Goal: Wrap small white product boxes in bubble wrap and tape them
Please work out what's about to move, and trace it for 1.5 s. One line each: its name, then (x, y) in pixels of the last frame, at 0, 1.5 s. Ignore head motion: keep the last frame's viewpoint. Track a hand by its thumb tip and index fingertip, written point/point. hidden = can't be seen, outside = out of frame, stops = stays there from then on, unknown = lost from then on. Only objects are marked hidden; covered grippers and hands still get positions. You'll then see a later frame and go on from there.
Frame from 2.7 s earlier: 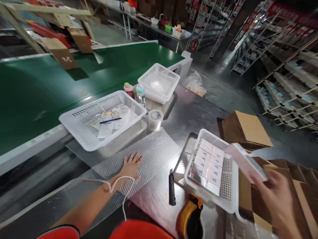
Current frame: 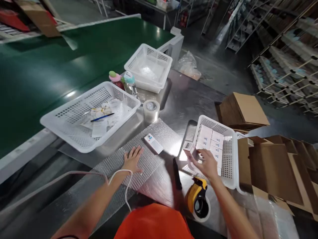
small white product box: (189, 151) (147, 145)
left hand: (141, 170)/(143, 149) (141, 159)/(143, 154)
right hand: (189, 157)/(193, 153) (149, 147)/(155, 139)

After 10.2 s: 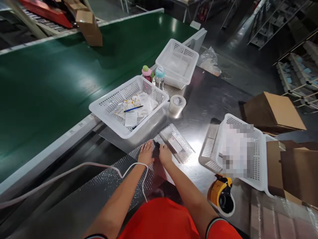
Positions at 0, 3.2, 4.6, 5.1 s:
clear bubble wrap sheet: (176, 143) (175, 146) (161, 153) (162, 151)
black utility knife: (157, 149) (200, 177) stops
yellow and black tape dispenser: (222, 195) (222, 195) (177, 150) (178, 156)
left hand: (152, 158)/(153, 142) (174, 155)/(175, 142) (171, 161)/(173, 148) (168, 157)/(170, 140)
right hand: (164, 152)/(162, 148) (186, 160)/(185, 155) (181, 143)/(181, 150) (182, 154)/(180, 161)

